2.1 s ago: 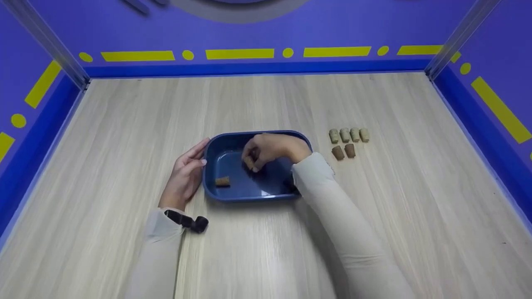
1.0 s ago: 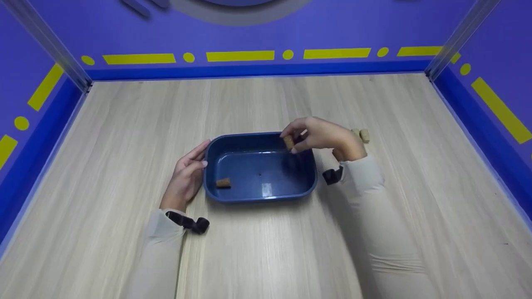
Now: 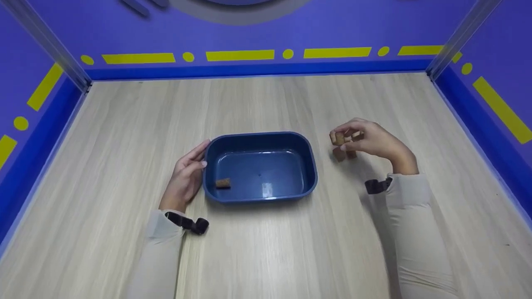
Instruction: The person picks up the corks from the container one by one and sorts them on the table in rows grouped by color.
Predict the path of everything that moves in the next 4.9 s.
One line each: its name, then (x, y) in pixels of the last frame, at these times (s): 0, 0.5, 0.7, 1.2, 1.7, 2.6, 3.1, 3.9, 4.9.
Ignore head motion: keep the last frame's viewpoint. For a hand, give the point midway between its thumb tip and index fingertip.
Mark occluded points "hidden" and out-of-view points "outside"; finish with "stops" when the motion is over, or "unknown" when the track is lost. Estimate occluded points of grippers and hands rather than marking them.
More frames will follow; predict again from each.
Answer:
dark brown cork: (339, 138) (355, 140) (357, 141) (360, 146) (361, 151) stops
right hand: (341, 143) (356, 144) (360, 146) (363, 149) (363, 153) (362, 154) (363, 152) (361, 144) (313, 133)

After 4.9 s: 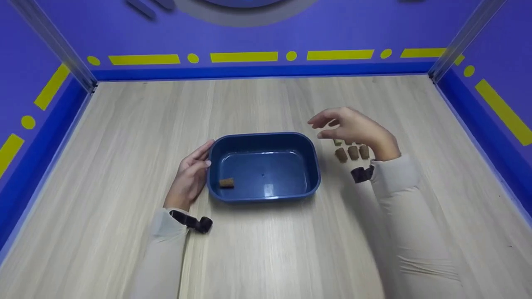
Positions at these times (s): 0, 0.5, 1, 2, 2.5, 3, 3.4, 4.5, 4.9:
dark brown cork: (227, 183) (227, 183) (227, 183) (227, 183) (227, 183) (229, 182) (232, 181) (256, 156) (276, 146)
right hand: (317, 134) (285, 146) (262, 156) (233, 178) (232, 183) (233, 185) (237, 183) (259, 161) (279, 151)

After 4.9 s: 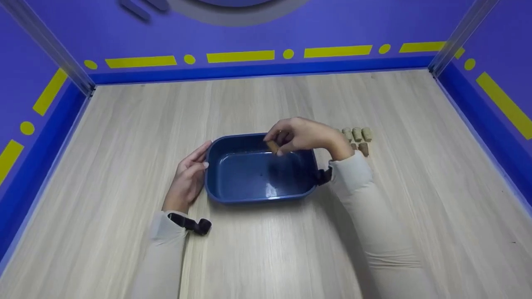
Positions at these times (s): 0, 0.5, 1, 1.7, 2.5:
dark brown cork: (273, 146) (307, 138) (340, 138) (363, 144) (372, 149)
right hand: (276, 151) (309, 140) (341, 142) (363, 146) (372, 152)

